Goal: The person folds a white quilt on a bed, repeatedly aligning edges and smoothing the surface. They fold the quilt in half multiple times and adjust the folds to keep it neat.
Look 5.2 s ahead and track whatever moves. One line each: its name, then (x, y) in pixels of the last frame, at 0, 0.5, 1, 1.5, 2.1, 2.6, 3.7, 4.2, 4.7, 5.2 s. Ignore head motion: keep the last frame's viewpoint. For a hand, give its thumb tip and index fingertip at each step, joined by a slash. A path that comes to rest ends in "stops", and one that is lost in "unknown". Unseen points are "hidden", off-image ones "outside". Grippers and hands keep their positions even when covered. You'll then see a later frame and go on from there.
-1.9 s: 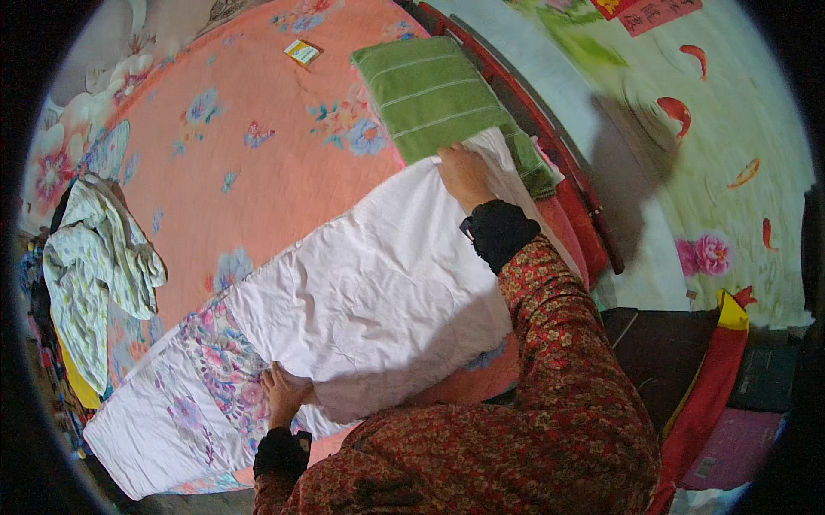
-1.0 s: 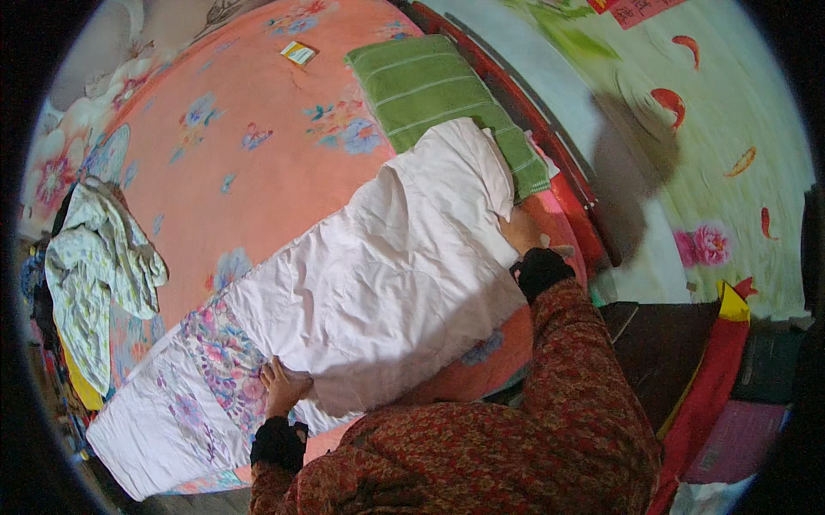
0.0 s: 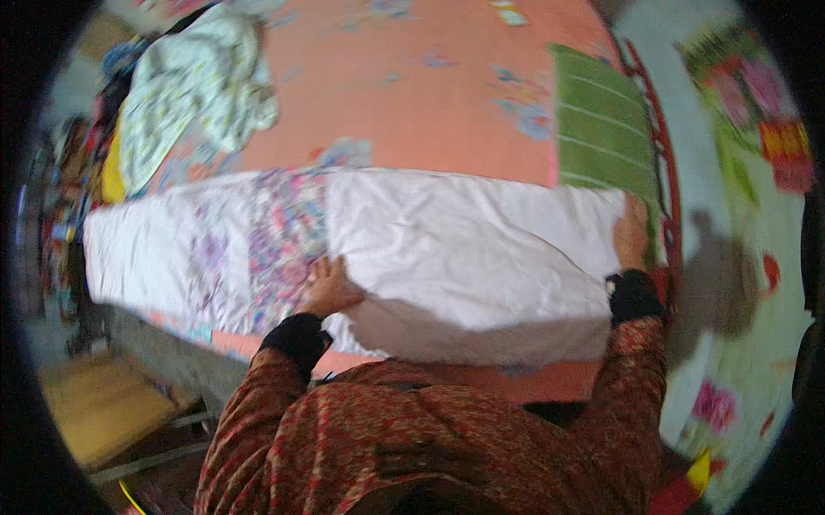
white quilt with floral band: (342, 251) (311, 244) (309, 245) (264, 258) (232, 262) (261, 260) (155, 261) stops
left hand: (362, 299)/(340, 256) (366, 297)/(344, 256) (370, 294)/(346, 252) (334, 281)/(322, 247) (265, 301)/(248, 277) (267, 311)/(253, 288) (214, 384)/(216, 382) (215, 394)/(219, 393) (191, 376)/(196, 376) (158, 337)/(159, 335)
right hand: (619, 217)/(626, 193) (632, 213)/(638, 205) (435, 321)/(441, 293) (427, 329)/(430, 297) (390, 339)/(404, 313) (377, 334)/(392, 309) (248, 304)/(260, 276) (288, 278)/(297, 246) (244, 279)/(257, 254) (228, 273)/(246, 259)

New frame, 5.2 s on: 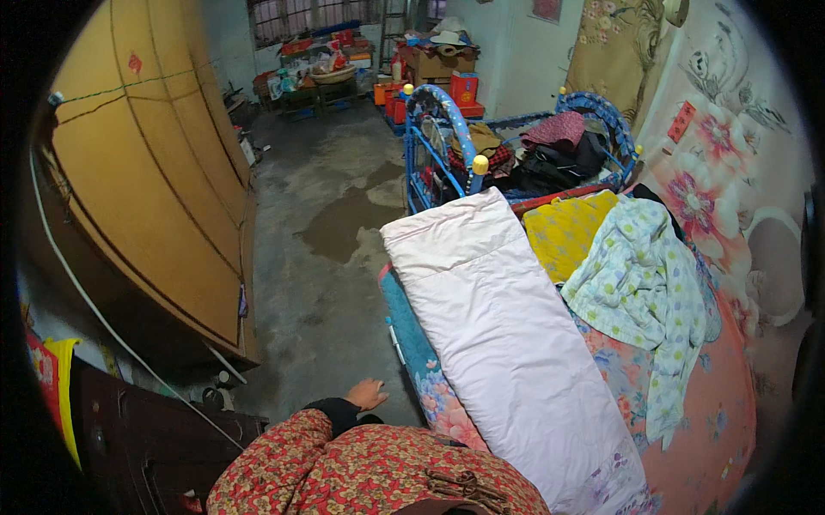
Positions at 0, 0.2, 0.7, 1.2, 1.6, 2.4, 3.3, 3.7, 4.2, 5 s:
white quilt with floral band: (528, 373) (528, 373) (530, 378) (540, 401) (535, 394) (562, 418) (562, 448) (559, 437) (558, 437) (549, 420)
left hand: (387, 395)/(380, 383) (413, 361)/(411, 339) (431, 310)/(441, 285) (419, 330)/(435, 298) (418, 329)/(435, 298) (476, 405)/(529, 455) (517, 303)/(532, 308) (427, 305)/(446, 293) (428, 265)/(443, 251) (416, 241)/(414, 232)
right hand: (549, 486)/(564, 491) (551, 488)/(561, 496) (503, 432)/(527, 433) (488, 432)/(511, 433) (488, 430)/(513, 431) (491, 432)/(513, 432) (465, 406)/(491, 410) (475, 412)/(491, 411) stops

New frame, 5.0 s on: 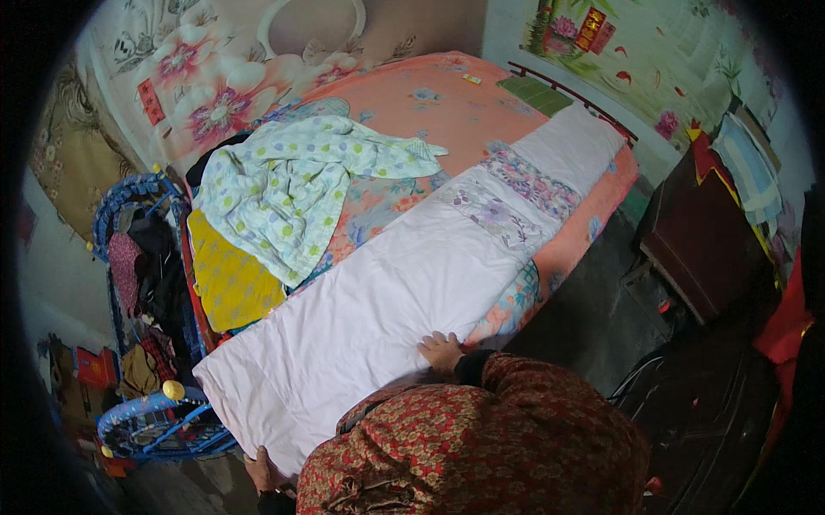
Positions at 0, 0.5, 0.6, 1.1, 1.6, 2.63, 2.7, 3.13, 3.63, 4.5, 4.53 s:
white quilt with floral band: (419, 283) (406, 286) (405, 286) (395, 301) (361, 324) (361, 316) (358, 316) (357, 319) (357, 317) (413, 286) (416, 282)
left hand: (260, 449)/(250, 450) (262, 455)/(253, 452) (263, 455)/(256, 453) (253, 452)/(248, 446) (306, 416)/(298, 408) (246, 441)/(239, 444) (238, 434)/(233, 437) (269, 418)/(269, 420) (260, 394)/(269, 394) (313, 391)/(283, 369) (312, 391)/(283, 369)

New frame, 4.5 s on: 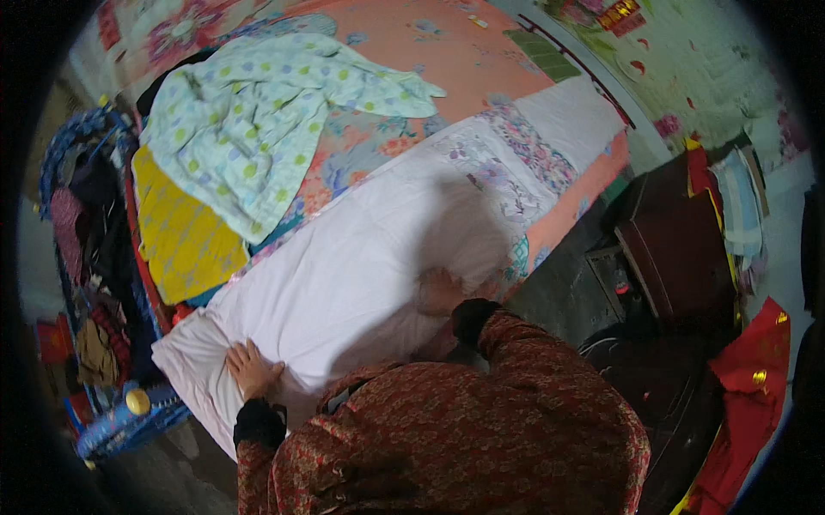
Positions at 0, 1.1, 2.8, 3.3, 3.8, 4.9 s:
white quilt with floral band: (400, 245) (338, 288) (336, 292) (350, 296) (355, 280) (345, 276)
left hand: (280, 365)/(245, 341) (237, 462)/(232, 467) (190, 453)/(170, 437) (229, 450)/(220, 443) (230, 463)/(232, 459) (208, 389)/(206, 391)
right hand: (419, 308)/(424, 274) (427, 291)/(423, 257) (483, 258)/(479, 247) (465, 278)/(464, 270) (458, 280)/(458, 270) (404, 313)/(401, 302)

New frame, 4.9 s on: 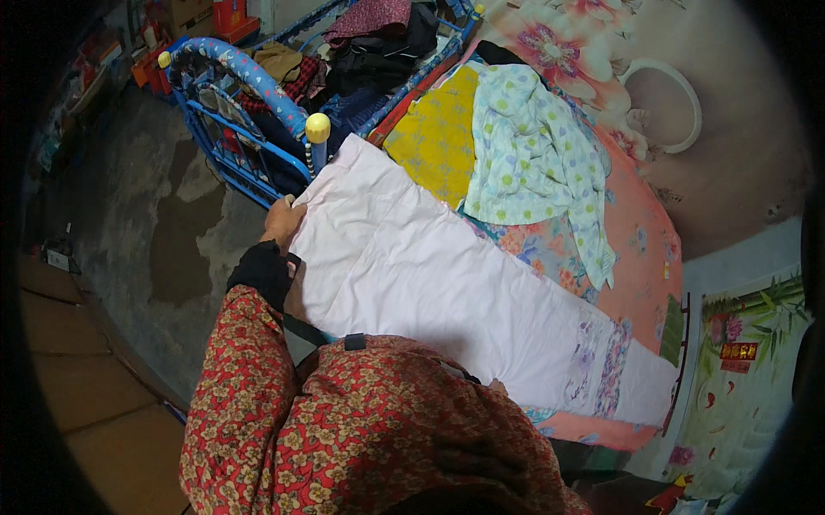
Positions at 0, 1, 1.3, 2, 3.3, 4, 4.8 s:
white quilt with floral band: (477, 296) (476, 301) (468, 295) (475, 302) (510, 309) (491, 301) (473, 300)
left hand: (305, 205)/(297, 203) (310, 194)/(307, 190) (318, 193)/(309, 187) (310, 181)/(308, 175) (347, 175)/(354, 165) (351, 159)/(348, 152) (369, 200)/(370, 172)
right hand: (456, 357)/(461, 350) (450, 353)/(456, 346) (449, 352)/(456, 346) (465, 379)/(472, 374) (506, 285)/(506, 281) (526, 263)/(529, 262) (496, 274)/(506, 269)

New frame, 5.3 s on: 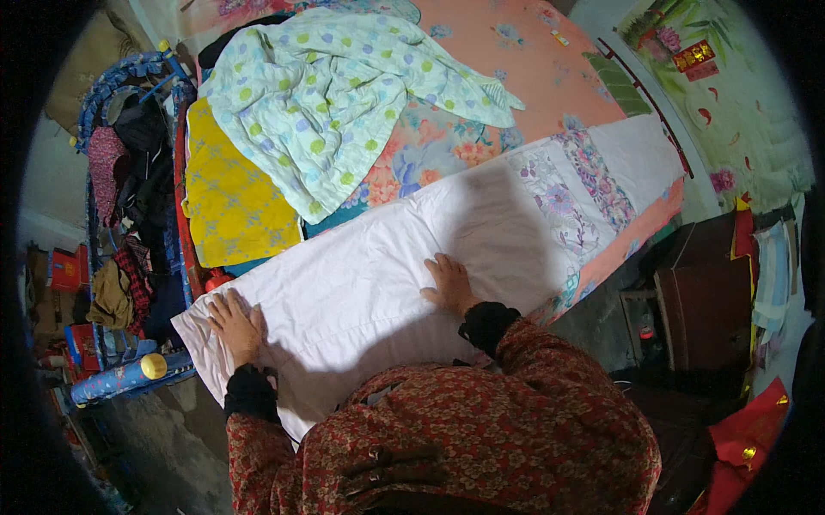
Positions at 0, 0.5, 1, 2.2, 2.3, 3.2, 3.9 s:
white quilt with floral band: (419, 264) (381, 292) (374, 292) (368, 297) (368, 296) (413, 280) (377, 281)
left hand: (254, 308)/(227, 291) (279, 391)/(251, 376) (266, 460)/(277, 443) (241, 407)/(242, 410) (232, 411)/(233, 414) (351, 386)/(314, 354) (385, 394)/(357, 373)
right hand: (425, 289)/(429, 261) (433, 303)/(434, 274) (436, 300)/(437, 271) (441, 298)/(437, 271) (440, 299)/(436, 271) (464, 310)/(468, 282) (464, 302)/(468, 274)

